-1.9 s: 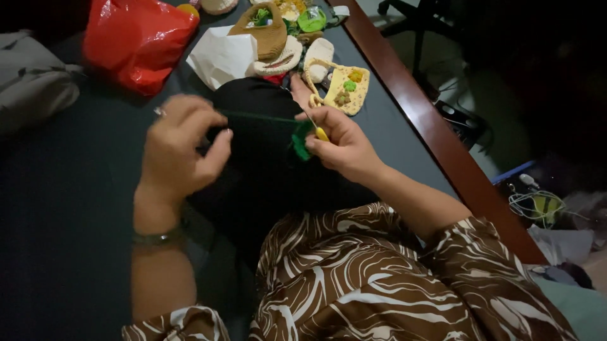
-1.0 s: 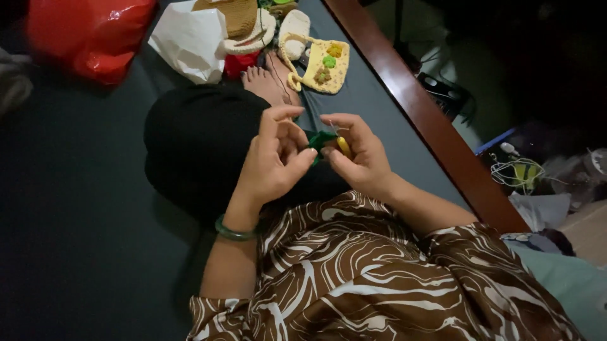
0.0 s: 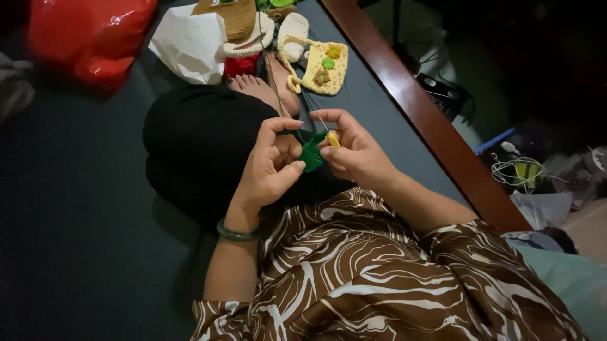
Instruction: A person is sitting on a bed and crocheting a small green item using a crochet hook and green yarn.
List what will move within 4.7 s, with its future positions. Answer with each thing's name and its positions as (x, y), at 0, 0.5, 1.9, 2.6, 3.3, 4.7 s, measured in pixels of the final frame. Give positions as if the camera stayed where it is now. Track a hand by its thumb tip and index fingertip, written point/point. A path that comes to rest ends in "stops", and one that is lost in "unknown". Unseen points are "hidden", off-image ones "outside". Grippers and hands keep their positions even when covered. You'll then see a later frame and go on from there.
left hand: (302, 163)/(298, 126) (294, 166)/(290, 129) (300, 168)/(300, 134) (299, 168)/(300, 133) (301, 168)/(302, 133) (302, 173)/(306, 140)

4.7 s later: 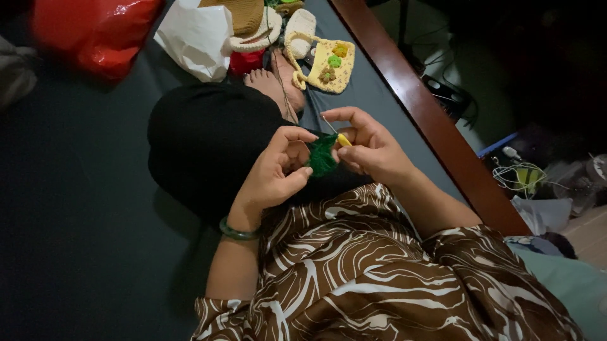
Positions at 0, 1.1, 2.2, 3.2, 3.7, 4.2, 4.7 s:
yellow-handled crochet hook: (342, 139) (343, 154) (336, 134) (318, 136) stops
small green crochet piece with yarn: (322, 156) (330, 169) (325, 144) (307, 154) (297, 145) stops
left hand: (309, 170)/(314, 137) (329, 183)/(318, 173) (325, 140)/(319, 103) (309, 138)/(295, 101) (306, 137)/(294, 108) (308, 139)/(298, 110) (307, 140)/(302, 112)
right hand: (340, 152)/(324, 114) (348, 161)/(336, 148) (341, 138)/(332, 117) (338, 137)/(315, 128) (338, 135)/(312, 131) (340, 137)/(314, 133) (341, 138)/(316, 135)

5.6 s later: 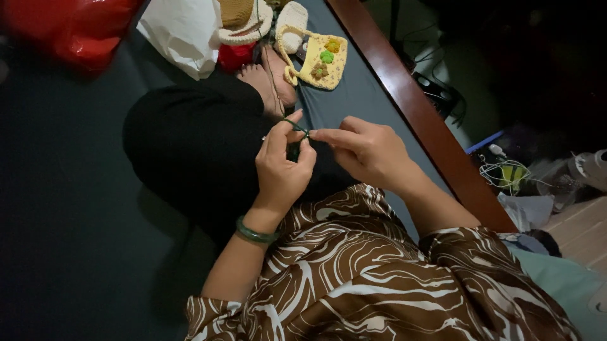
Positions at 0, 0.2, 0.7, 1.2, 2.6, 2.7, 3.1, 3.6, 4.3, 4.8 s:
yellow-handled crochet hook: hidden hidden hidden hidden (333, 138) (335, 136) (329, 137) (335, 141) (319, 137) (316, 136)
left hand: (302, 140)/(301, 114) (305, 139)/(306, 118) (306, 137)/(310, 120) (306, 132)/(286, 104) (306, 135)/(267, 100) (304, 136)/(258, 97) (310, 137)/(253, 98) (305, 141)/(253, 98) (309, 142)/(271, 104) (309, 142)/(279, 106)
right hand: (339, 140)/(313, 135) (339, 141)/(314, 136) (335, 144)/(311, 133) (334, 139)/(316, 130) (336, 138)/(316, 127) (335, 138)/(315, 126) (336, 141)/(317, 121) (338, 141)/(313, 132) (344, 141)/(320, 136) (343, 143)/(317, 137)

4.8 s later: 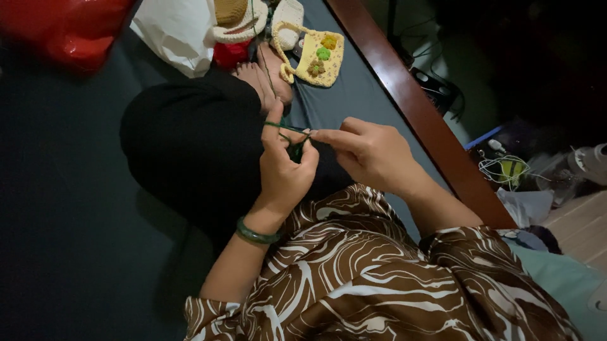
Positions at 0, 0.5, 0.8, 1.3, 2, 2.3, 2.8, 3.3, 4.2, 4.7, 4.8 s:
yellow-handled crochet hook: (313, 135) (315, 135) (315, 134) (313, 133) (333, 139) (336, 140) (336, 142) (333, 143) (325, 142) stops
left hand: (306, 141)/(275, 105) (304, 139)/(265, 102) (305, 140)/(268, 103) (305, 139)/(277, 107) (303, 137)/(255, 98) (304, 137)/(253, 97) (306, 142)/(266, 100) (305, 143)/(270, 103) (295, 139)/(277, 110) (298, 139)/(271, 108) (301, 137)/(269, 107)
right hand: (340, 142)/(314, 137) (344, 141)/(314, 134) (345, 139)/(314, 132) (341, 142)/(312, 134) (336, 139)/(314, 128) (336, 141)/(315, 134) (336, 142)/(316, 133) (336, 143)/(314, 136) (325, 148)/(300, 135) (325, 142)/(304, 130) (325, 142)/(305, 130)

